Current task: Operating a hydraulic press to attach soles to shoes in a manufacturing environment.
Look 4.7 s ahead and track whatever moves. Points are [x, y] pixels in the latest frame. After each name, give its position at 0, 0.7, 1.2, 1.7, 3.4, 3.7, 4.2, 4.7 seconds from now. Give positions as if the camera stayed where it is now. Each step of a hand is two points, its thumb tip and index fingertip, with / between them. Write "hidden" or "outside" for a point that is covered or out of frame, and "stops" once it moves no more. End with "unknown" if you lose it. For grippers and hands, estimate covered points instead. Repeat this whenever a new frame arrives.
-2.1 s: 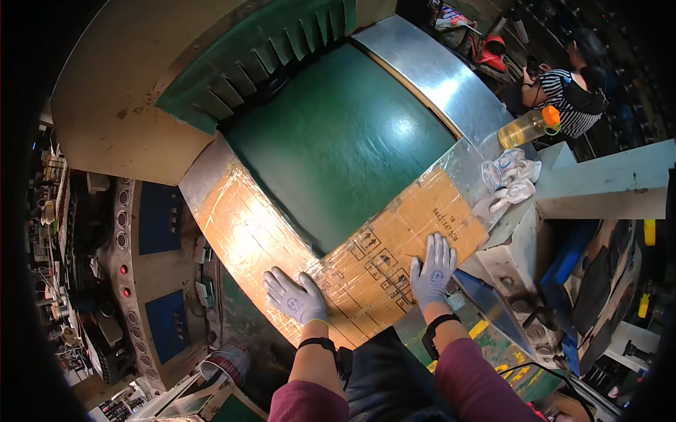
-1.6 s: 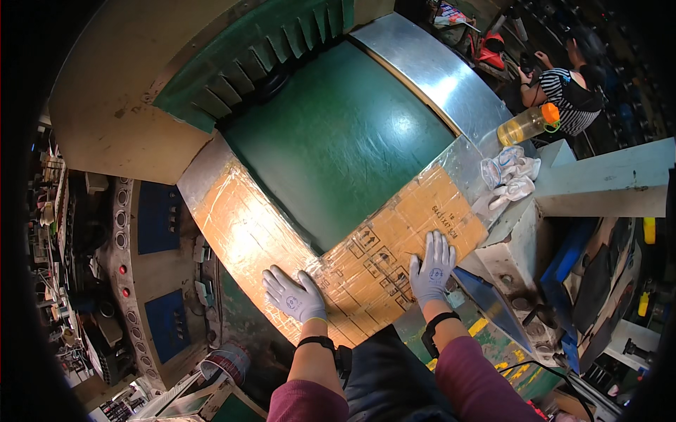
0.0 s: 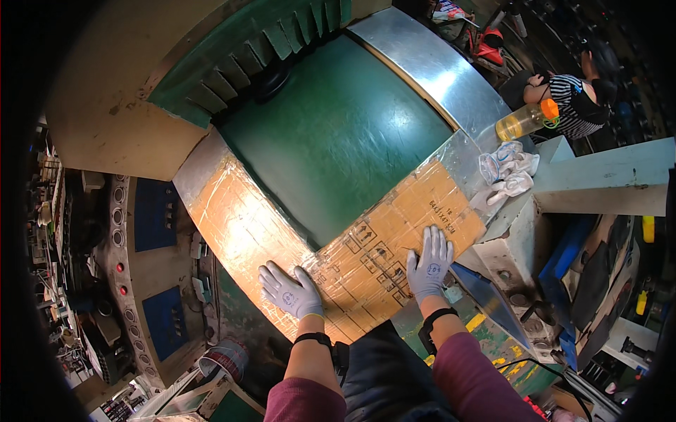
black leather shoe on a green last: [271, 83] [271, 83] [271, 83] [276, 84] [598, 376] [604, 368] [611, 345] [615, 333]
right hand: [412, 252]/[429, 229] [412, 252]/[429, 228] [411, 255]/[428, 230] [407, 263]/[422, 237] [586, 373]/[589, 355] [570, 381]/[596, 362] [575, 361]/[602, 348] [597, 348]/[612, 330]

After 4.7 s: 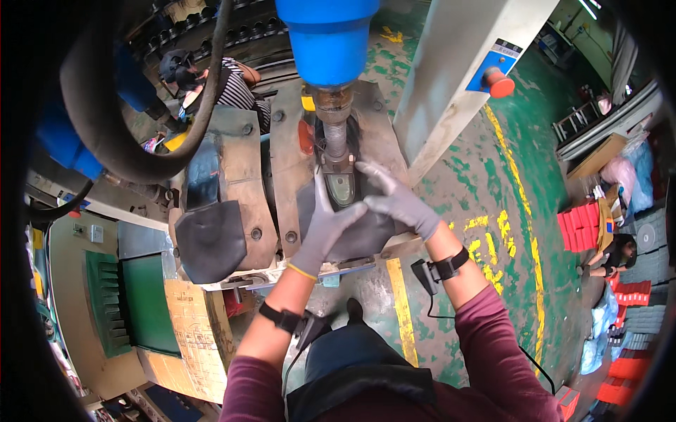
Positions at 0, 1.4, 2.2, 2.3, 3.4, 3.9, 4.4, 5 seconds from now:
black leather shoe on a green last: [339, 169] [333, 163] [337, 161] [335, 161] [329, 150] [334, 140] stops
left hand: [366, 199]/[330, 161] [359, 199]/[315, 169] [348, 196]/[317, 164] [349, 195]/[317, 164] [308, 297]/[293, 272] [269, 372]/[257, 360] [275, 406]/[272, 402] [268, 377]/[265, 370]
right hand: [362, 202]/[361, 157] [345, 184]/[340, 136] [342, 207]/[352, 148] [342, 207]/[353, 148] [338, 171]/[341, 137] [367, 175]/[387, 144] [392, 345]/[395, 353] [399, 338]/[405, 352]

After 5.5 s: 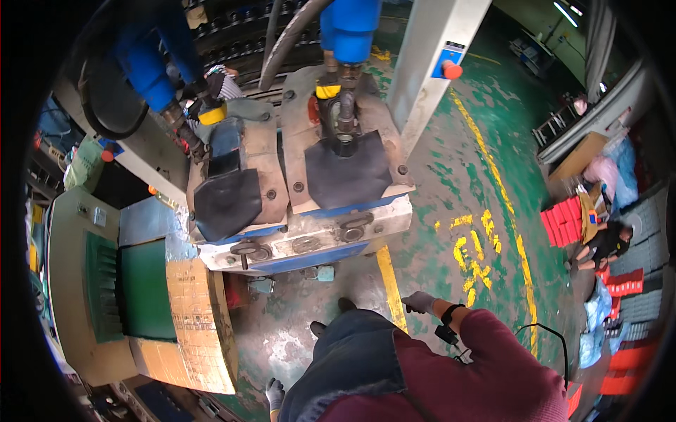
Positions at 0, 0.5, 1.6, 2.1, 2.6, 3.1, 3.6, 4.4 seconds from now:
black leather shoe on a green last: hidden hidden hidden [119, 298] [123, 289] [168, 320] [187, 306] [218, 180]
left hand: [275, 379]/[272, 374] [261, 395]/[257, 390] [144, 313]/[141, 309] [115, 308]/[117, 309] [125, 298]/[126, 300] [176, 352]/[169, 339] [199, 338]/[198, 320] [228, 184]/[227, 178]
right hand: [401, 300]/[408, 313] [356, 313]/[364, 315] [182, 312]/[178, 295] [195, 307]/[190, 290] [194, 308]/[190, 290] [178, 307]/[176, 311] [193, 327]/[210, 288] [217, 218]/[236, 169]

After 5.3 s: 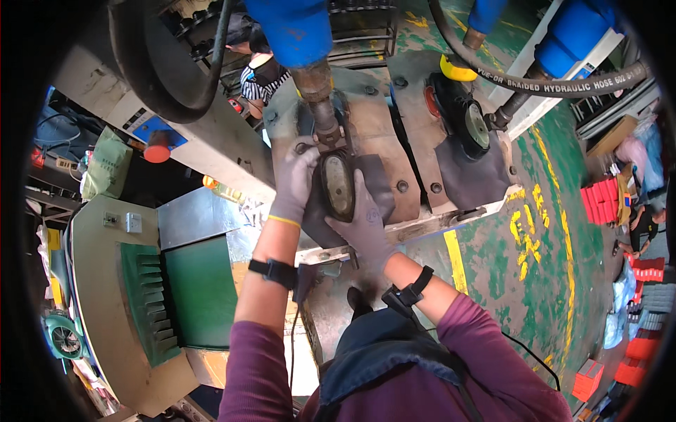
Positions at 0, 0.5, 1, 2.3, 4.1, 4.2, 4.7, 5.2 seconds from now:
black leather shoe on a green last: [336, 171] [340, 151] [341, 152] [333, 138] stops
left hand: [314, 151]/[315, 139] [318, 132]/[324, 128] [318, 127]/[321, 125] [320, 223]/[292, 201] [311, 360]/[303, 354] [310, 355]/[304, 348] [375, 307]/[369, 293] [391, 316]/[384, 305]
right hand: [326, 221]/[357, 170] [333, 191]/[358, 144] [339, 193]/[360, 141] [382, 213]/[377, 181] [477, 334]/[475, 331] [482, 304]/[482, 301] [461, 147]/[486, 124] [469, 148]/[482, 131]

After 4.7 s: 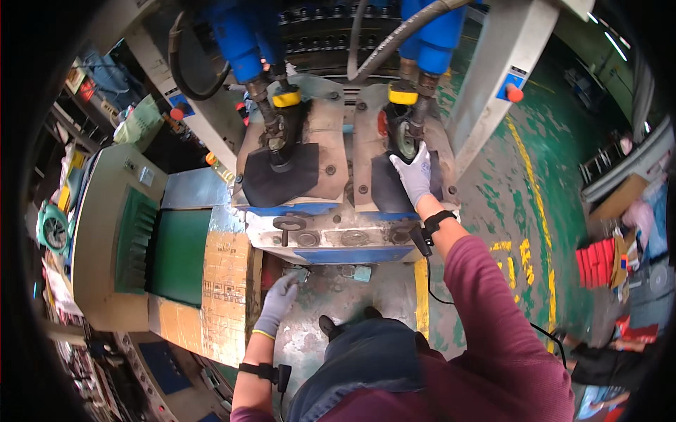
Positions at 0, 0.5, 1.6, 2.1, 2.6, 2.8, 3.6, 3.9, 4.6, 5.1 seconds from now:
black leather shoe on a green last: [404, 132] [400, 139] outside outside outside hidden hidden hidden hidden hidden
black leather shoe on a green last: [283, 132] [283, 132] [283, 132] [283, 132] [283, 132] [283, 132] [286, 145] [303, 142] [300, 171] [233, 420]
left hand: [294, 285]/[293, 274] [306, 297]/[304, 288] outside/[237, 418] outside outside outside outside [244, 416]/[236, 410] [241, 350]/[243, 341] outside
right hand: [393, 158]/[424, 142] [398, 158]/[418, 147] [271, 407]/[240, 397] outside [276, 389]/[274, 376] [293, 364]/[297, 353] [277, 171]/[311, 153] [291, 146]/[301, 146] [313, 192]/[304, 174] [250, 406]/[223, 398]

